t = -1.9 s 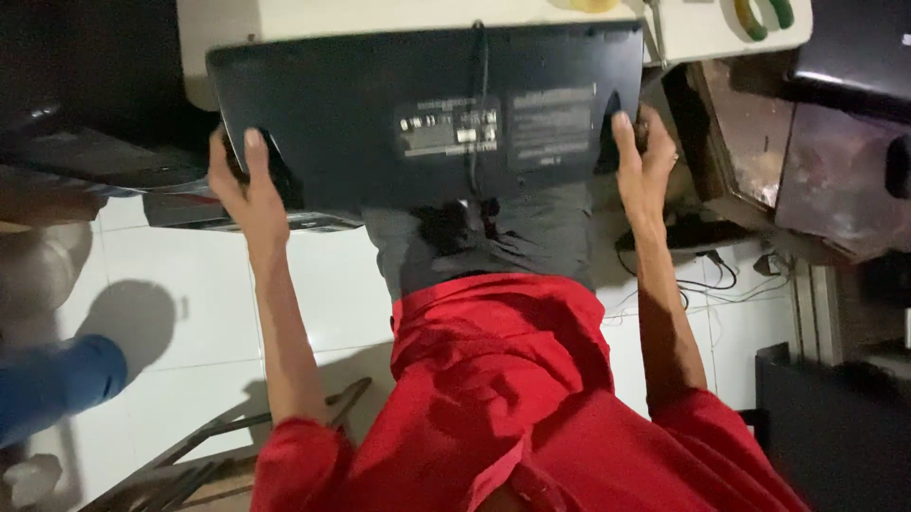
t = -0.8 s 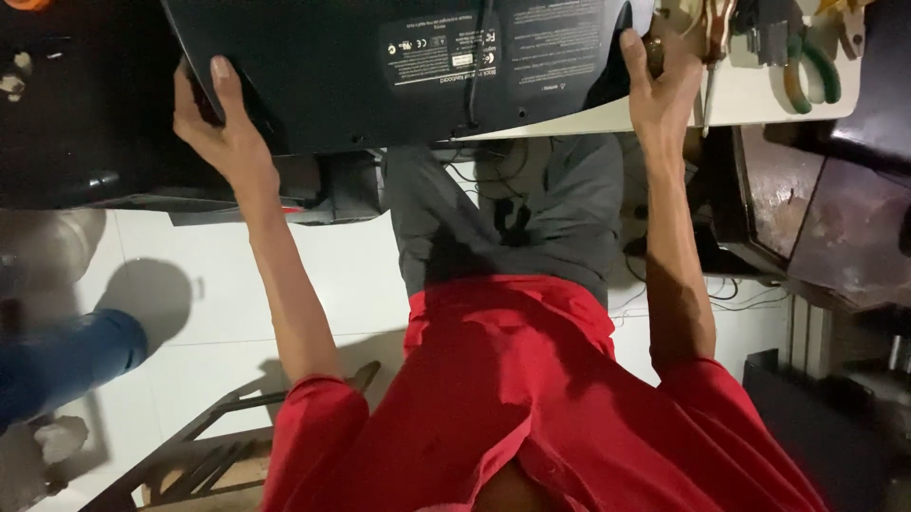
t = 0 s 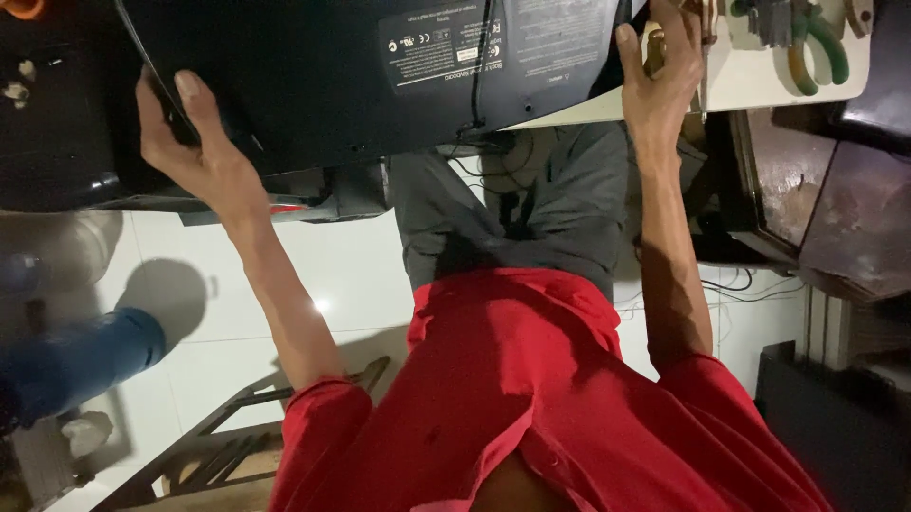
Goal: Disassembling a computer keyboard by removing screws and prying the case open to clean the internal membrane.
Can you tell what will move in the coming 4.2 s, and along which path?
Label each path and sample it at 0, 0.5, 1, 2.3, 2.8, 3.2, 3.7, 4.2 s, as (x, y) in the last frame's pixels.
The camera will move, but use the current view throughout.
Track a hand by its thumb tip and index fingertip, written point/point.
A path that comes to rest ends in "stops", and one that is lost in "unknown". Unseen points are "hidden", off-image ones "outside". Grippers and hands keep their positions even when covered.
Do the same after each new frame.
black computer keyboard: (387, 60) (390, 63) (423, 53) (400, 60) (395, 61) (399, 54) (429, 41) (444, 42)
left hand: (186, 83)/(193, 60) (183, 109)/(157, 69) (200, 121)/(201, 79) (212, 89)/(212, 71) (220, 81)/(225, 69) (220, 75)/(217, 58) (229, 76)/(245, 59) (233, 102)/(221, 56)
right hand: (620, 28)/outside (619, 24)/outside (629, 18)/outside (597, 96)/(616, 73) (605, 112)/(604, 92) (606, 111)/(606, 85) outside outside

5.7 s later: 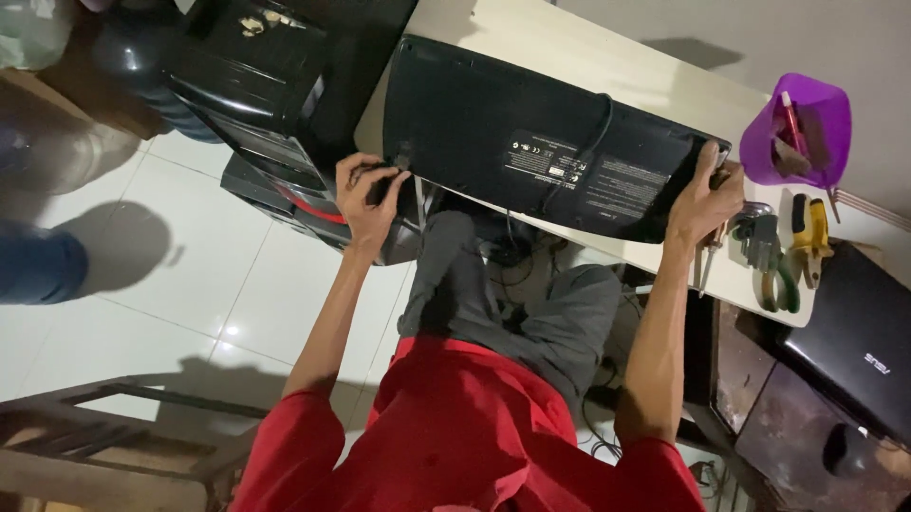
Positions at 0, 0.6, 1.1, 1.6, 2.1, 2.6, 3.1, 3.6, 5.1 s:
black computer keyboard: (549, 145) (551, 145) (551, 144) (550, 149) (549, 144) (534, 137) (536, 132) (541, 134) (505, 161)
left hand: (405, 170)/(393, 167) (407, 153)/(388, 146) (384, 166)/(392, 172) (385, 162)/(381, 156) (402, 174)/(384, 143) (489, 211)/(502, 183) (501, 225)/(518, 207) (516, 223)/(527, 210) (511, 189)/(486, 190)
right hand: (718, 143)/(709, 175) (715, 144)/(711, 180) (715, 146)/(711, 182) (716, 148)/(711, 179) (711, 141)/(706, 167) (706, 134)/(699, 160) (704, 132)/(699, 165) (702, 141)/(703, 177) (673, 262)/(667, 261)

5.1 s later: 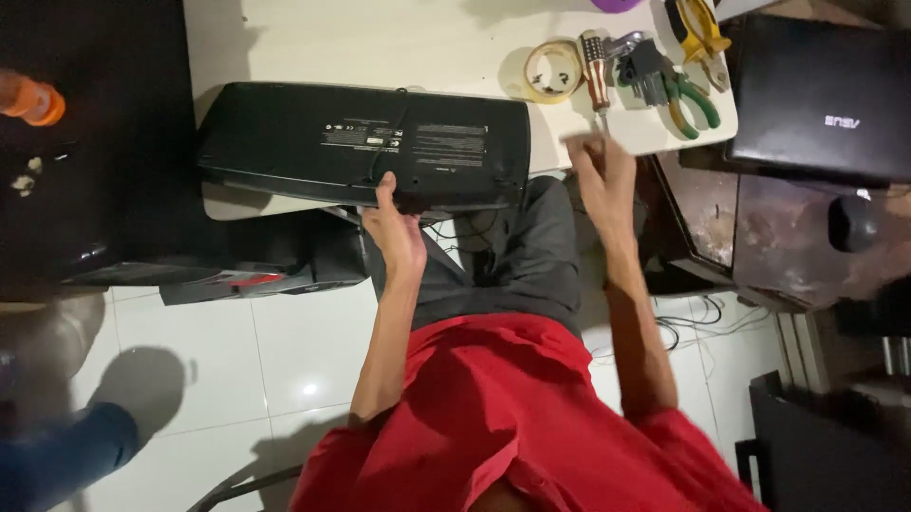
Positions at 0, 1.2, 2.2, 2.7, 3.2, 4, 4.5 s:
black computer keyboard: (367, 145) (381, 125) (386, 139) (402, 163) (393, 170) (367, 157) (353, 147)
left hand: (386, 170)/(374, 180) (411, 159)/(410, 155) (388, 183)/(387, 193) (388, 196)/(387, 199) (359, 207)/(364, 197) (352, 204)/(355, 200) (335, 196)/(335, 198)
right hand: (573, 140)/(568, 143) (558, 70)/(565, 63) (535, 187)/(532, 191) (467, 227)/(471, 198) (472, 223)/(480, 191) (532, 146)/(532, 161) (561, 69)/(566, 59)

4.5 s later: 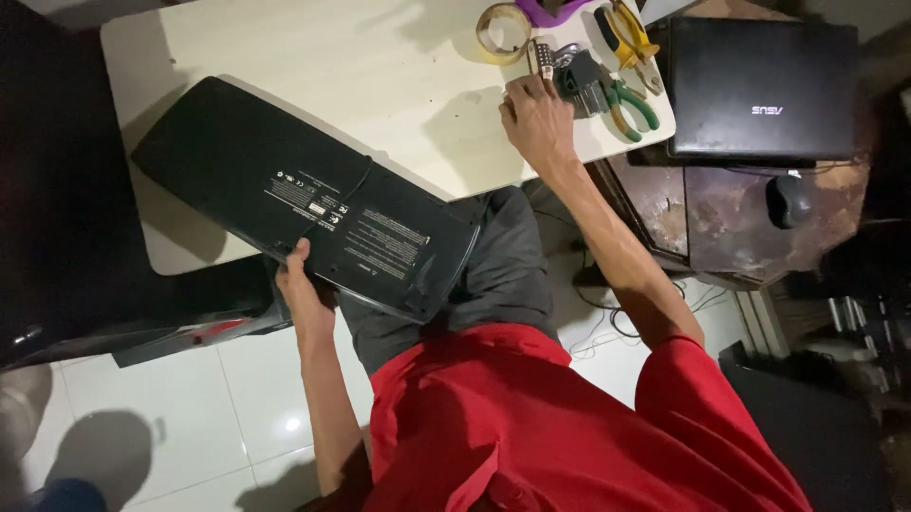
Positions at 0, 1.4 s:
right hand: (509, 102)/(513, 92) (571, 112)/(575, 96)

